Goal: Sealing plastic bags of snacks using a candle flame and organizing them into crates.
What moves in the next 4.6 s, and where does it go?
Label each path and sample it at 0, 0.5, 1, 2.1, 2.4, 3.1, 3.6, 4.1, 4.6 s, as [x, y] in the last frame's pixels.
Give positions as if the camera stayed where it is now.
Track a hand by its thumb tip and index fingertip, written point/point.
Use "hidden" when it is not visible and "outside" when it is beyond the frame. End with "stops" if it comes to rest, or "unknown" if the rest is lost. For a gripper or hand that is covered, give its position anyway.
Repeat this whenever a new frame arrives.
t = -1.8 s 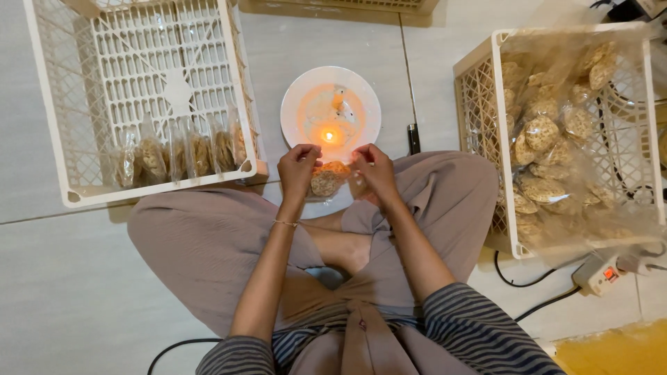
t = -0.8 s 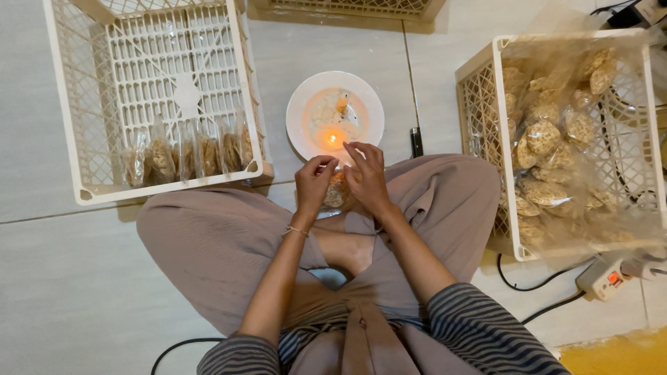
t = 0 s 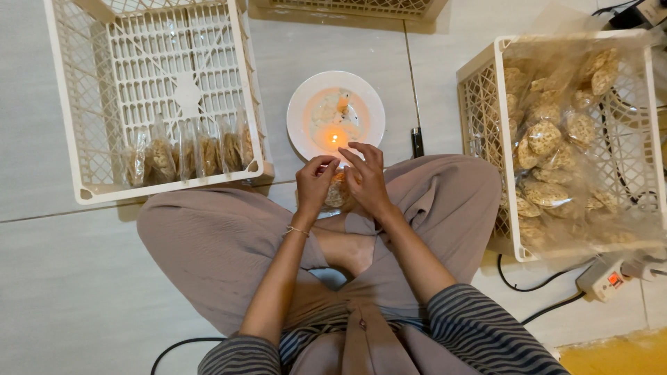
clear plastic bag of round crackers: [336, 191] [338, 193] [337, 194] [336, 186] [335, 179] [338, 184] [319, 178] [322, 177] [329, 173]
left hand: [340, 161]/[338, 160] [346, 167]/[346, 164] [344, 166]/[344, 163] [333, 158]/[332, 157] [319, 152]/[320, 152] [306, 153]/[299, 144] [301, 160]/[306, 155] [301, 159]/[311, 157] [329, 172]/[324, 159]
right hand: [345, 166]/[339, 148] [344, 161]/[346, 147] [343, 161]/[345, 150] [344, 159]/[344, 159] [350, 156]/[351, 140] [329, 177]/[331, 162] [319, 189]/[329, 158] [323, 197]/[330, 158] [329, 170]/[332, 159]

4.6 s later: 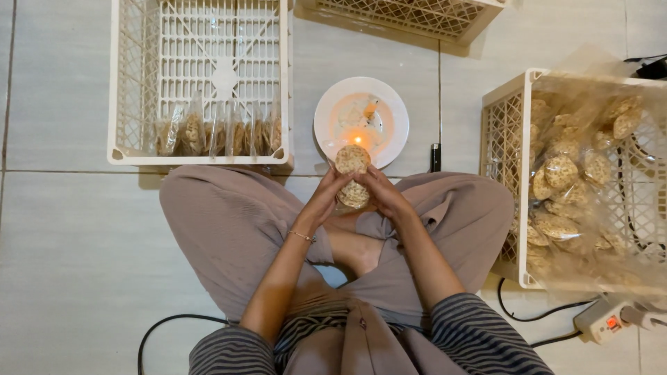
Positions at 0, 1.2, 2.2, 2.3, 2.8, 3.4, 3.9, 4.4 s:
clear plastic bag of round crackers: [352, 175] [263, 141] [188, 129] [191, 128] [196, 132] [193, 130] [203, 132] [206, 134]
left hand: [354, 173]/[349, 160] [228, 157]/[218, 148] [139, 132]/[132, 134] [141, 132]/[134, 134] [152, 137]/[146, 135] [153, 137]/[141, 137] [150, 127]/[128, 128] [169, 140]/[146, 121]
right hand: [353, 172]/[355, 162] [339, 204]/[328, 183] [199, 133]/[175, 108] [193, 136]/[171, 113] [195, 142]/[176, 122] [173, 134]/[160, 126] [188, 119]/[183, 102] [188, 134]/[183, 114]

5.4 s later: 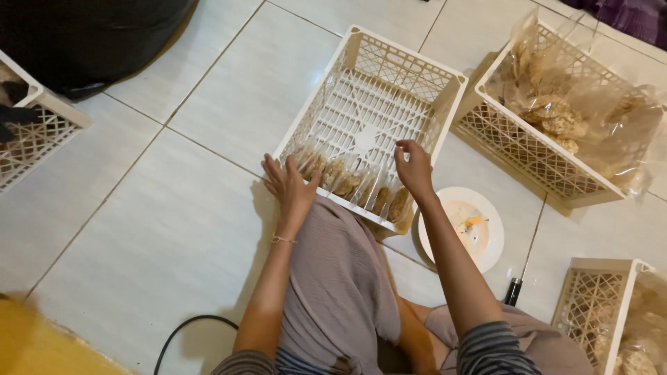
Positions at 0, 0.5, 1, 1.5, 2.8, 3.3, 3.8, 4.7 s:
left hand: [320, 175]/[293, 159] [336, 181]/[305, 151] [424, 228]/[432, 212] [425, 258]/[431, 246] [435, 239]/[434, 232] [435, 239]/[435, 227] [419, 235]/[426, 223] [430, 238]/[432, 230]
right hand: [395, 149]/[395, 143] [407, 196]/[429, 180] [458, 235]/[464, 221] [584, 350]/[577, 333] outside outside outside outside

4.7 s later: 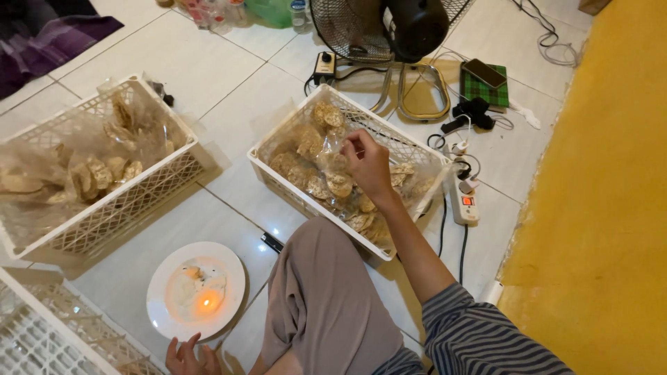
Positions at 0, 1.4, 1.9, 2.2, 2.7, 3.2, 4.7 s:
clear plastic bag of round crackers: [337, 167] [187, 357] [213, 354] [200, 356] [200, 357] [207, 350] [178, 360]
left hand: [201, 340]/[194, 334] [220, 350]/[210, 332] [237, 335]/[230, 329] [195, 335]/[200, 332] [183, 342]/[191, 334] [189, 337]/[196, 331] [182, 344]/[173, 337]
right hand: [345, 144]/[340, 146] [218, 344]/[208, 322] [222, 332]/[221, 322] [217, 315]/[219, 314] [217, 312]/[220, 307] [222, 306]/[218, 290] [215, 313]/[206, 303]

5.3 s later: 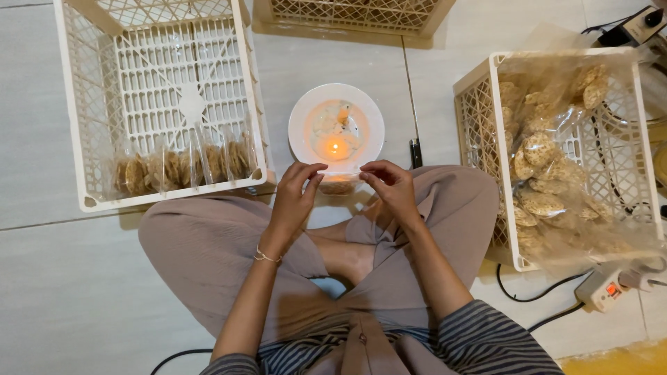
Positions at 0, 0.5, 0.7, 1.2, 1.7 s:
left hand: [322, 175]/[326, 167] [347, 172]/[345, 171] [347, 171]/[345, 175] stops

